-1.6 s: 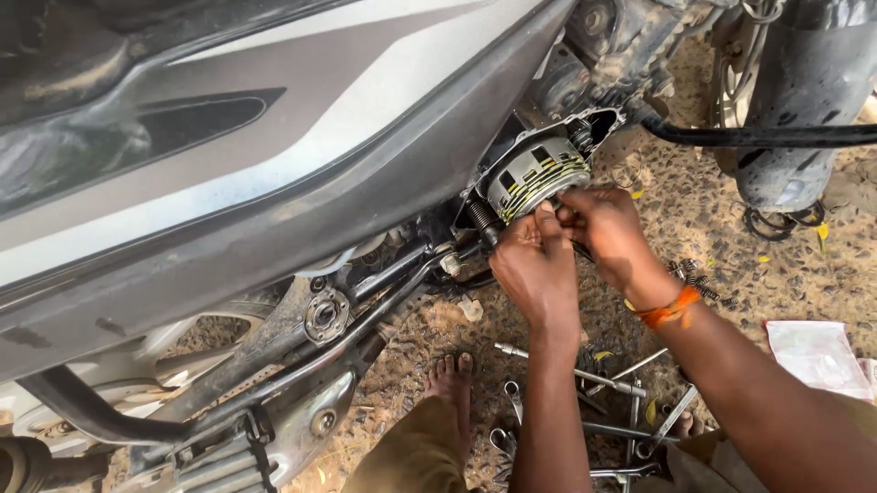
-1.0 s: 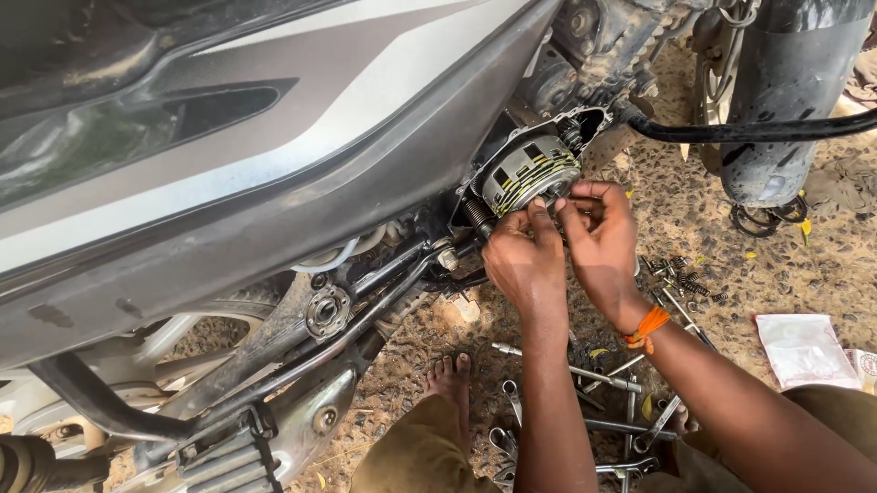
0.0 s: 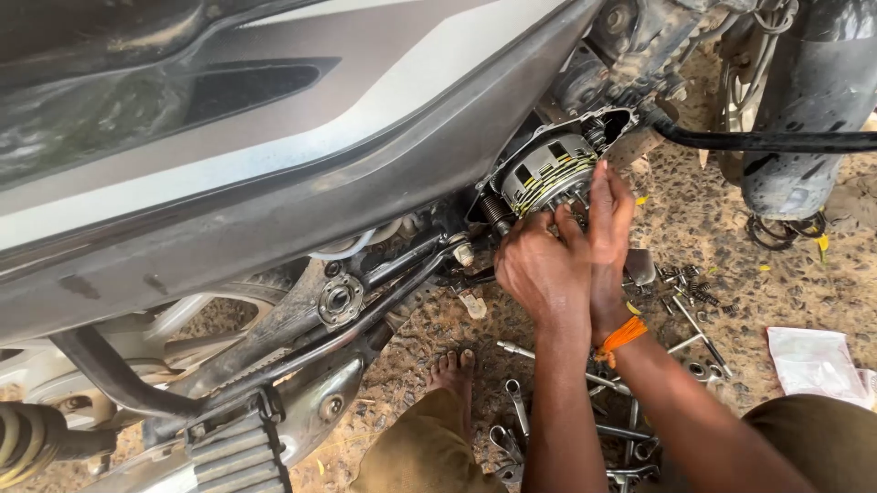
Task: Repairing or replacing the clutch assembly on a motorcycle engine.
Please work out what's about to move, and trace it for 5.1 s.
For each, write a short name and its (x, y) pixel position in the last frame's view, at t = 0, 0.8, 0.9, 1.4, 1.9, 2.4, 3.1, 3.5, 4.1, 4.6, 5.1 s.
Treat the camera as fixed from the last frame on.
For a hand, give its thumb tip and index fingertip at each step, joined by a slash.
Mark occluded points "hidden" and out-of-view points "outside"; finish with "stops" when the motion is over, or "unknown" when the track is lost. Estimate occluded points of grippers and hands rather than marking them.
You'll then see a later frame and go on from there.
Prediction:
silver clutch assembly with yellow-edged plates: (551, 177) (547, 179) (547, 173) (543, 165) (540, 164) (548, 149) (536, 143) (541, 142) (533, 145) (531, 154) (518, 152)
left hand: (559, 212)/(555, 226) (563, 201)/(560, 227) (561, 198)/(560, 224) (553, 190)/(550, 212) (558, 181)/(565, 202) (566, 168)/(564, 203) (543, 173)/(545, 202) (552, 164)/(543, 195) (549, 171)/(534, 197) (566, 174)/(543, 201) (527, 191)/(525, 213)
right hand: (554, 213)/(595, 163) (571, 205)/(596, 181) (573, 196)/(593, 181) (589, 184)/(582, 184) (549, 186)/(543, 201) (551, 181)/(550, 201) (554, 164)/(554, 194) (559, 155)/(556, 188) (542, 173)/(542, 199) (531, 190)/(535, 217) (531, 186)/(527, 209)

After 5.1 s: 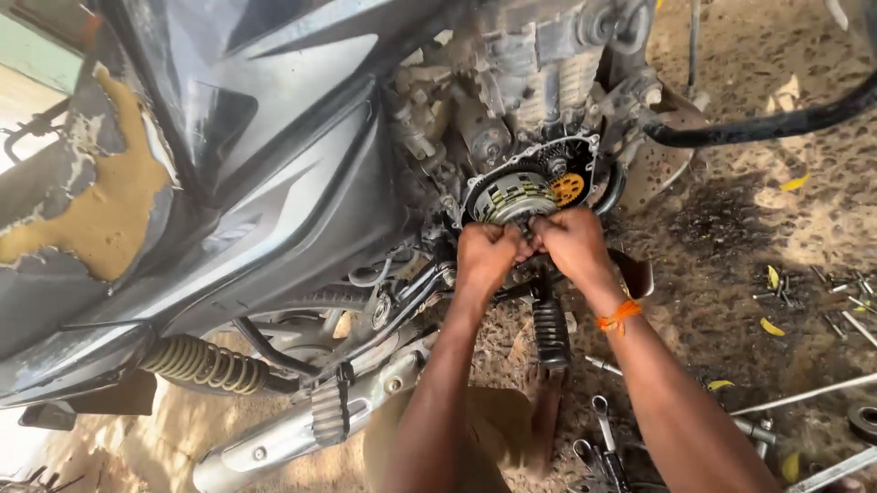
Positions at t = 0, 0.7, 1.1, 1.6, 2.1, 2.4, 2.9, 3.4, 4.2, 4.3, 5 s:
right hand: (537, 228)/(538, 248) (535, 209)/(537, 231) (532, 206)/(544, 225) (532, 211)/(544, 227) (530, 216)/(545, 234) (529, 215)/(544, 234) (533, 218)/(542, 231) (532, 218)/(542, 234) stops

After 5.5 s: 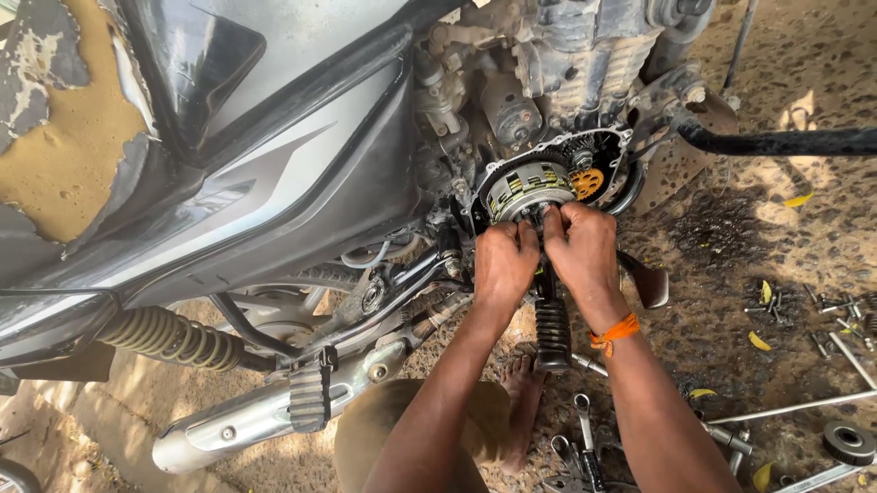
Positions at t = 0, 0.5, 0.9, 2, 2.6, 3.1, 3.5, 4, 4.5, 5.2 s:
left hand: (526, 223)/(522, 245) (518, 239)/(508, 243) (520, 244)/(515, 237) (529, 223)/(522, 242) (529, 223)/(529, 243) (536, 223)/(531, 243) (532, 223)/(530, 238) (529, 214)/(522, 237) (545, 246)/(536, 222) (537, 243)/(536, 237)

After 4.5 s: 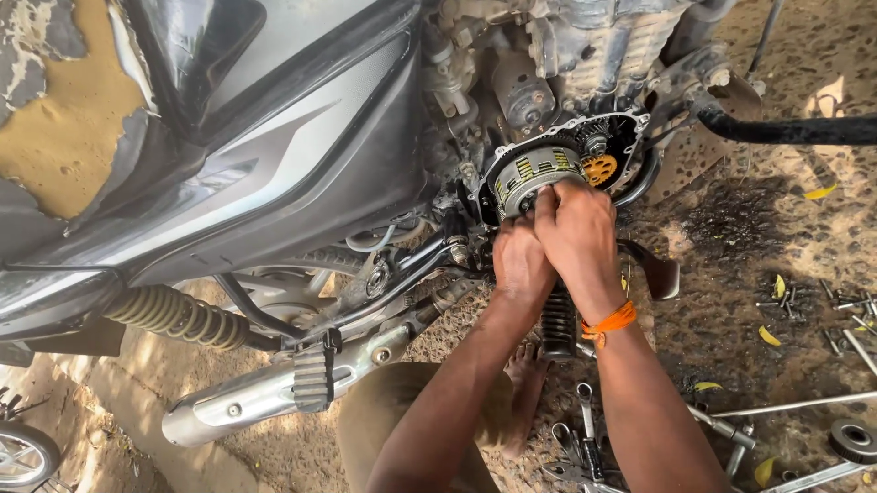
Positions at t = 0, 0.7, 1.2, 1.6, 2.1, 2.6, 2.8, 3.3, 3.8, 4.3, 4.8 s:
left hand: (552, 239)/(543, 215) (543, 236)/(542, 231) (543, 238)/(541, 235) (542, 238)/(536, 235) (542, 242)/(536, 242) (542, 242)/(533, 243) (540, 242)/(530, 244) (537, 236)/(532, 247) (550, 220)/(533, 238) (551, 216)/(541, 239) (543, 228)/(545, 249)
right hand: (547, 195)/(554, 212) (544, 195)/(554, 213) (542, 197)/(555, 216) (546, 199)/(558, 216) (548, 203)/(559, 222) (546, 206)/(555, 222) (544, 205)/(553, 222) (544, 205)/(553, 224) (566, 203)/(559, 224) (567, 200)/(564, 219) (551, 199)/(562, 213)

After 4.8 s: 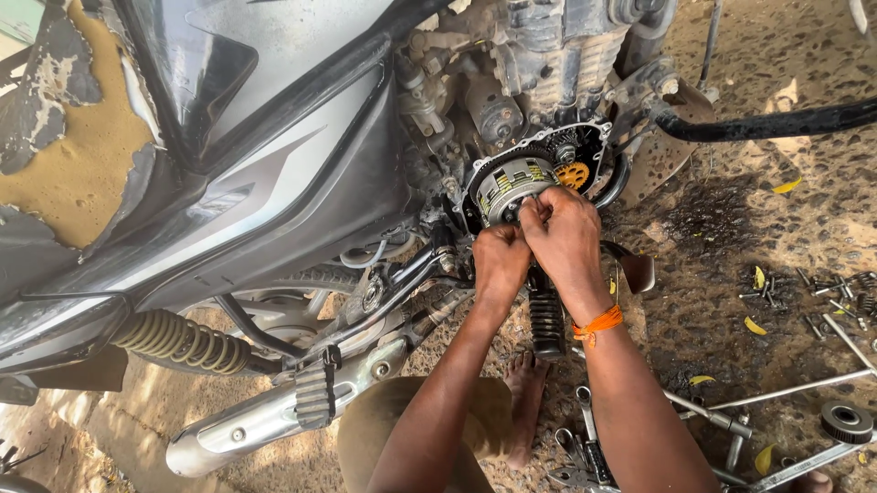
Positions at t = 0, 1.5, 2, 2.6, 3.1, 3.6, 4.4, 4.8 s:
left hand: (523, 231)/(527, 250) (522, 221)/(515, 237) (515, 216)/(513, 239) (512, 221)/(512, 239) (521, 223)/(526, 233) (526, 226)/(524, 239) (526, 224)/(520, 238) (533, 218)/(544, 227)

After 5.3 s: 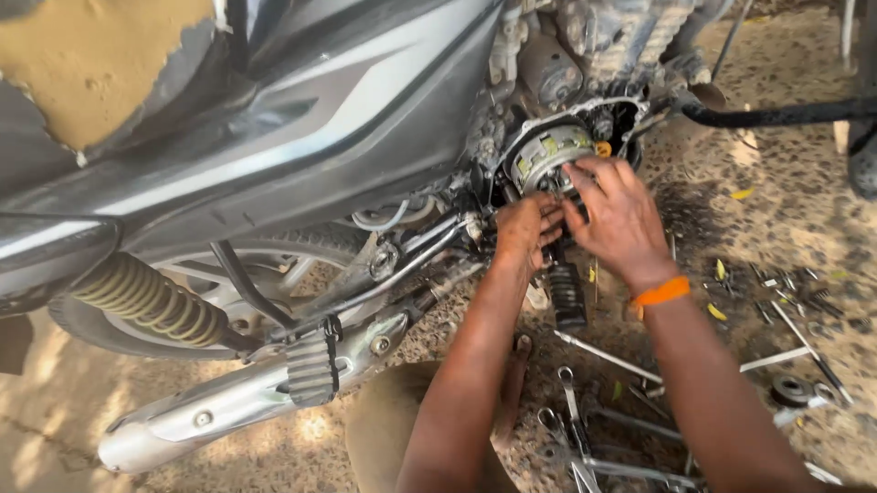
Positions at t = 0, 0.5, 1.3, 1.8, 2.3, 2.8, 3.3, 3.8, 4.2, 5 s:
right hand: (570, 202)/(568, 165) (561, 212)/(575, 171) (567, 207)/(583, 165) (563, 203)/(585, 180) (565, 205)/(581, 172) (581, 184)/(574, 183) (589, 176)/(571, 178) (589, 171)/(577, 180) (573, 178)/(577, 192) (584, 179)/(577, 185)

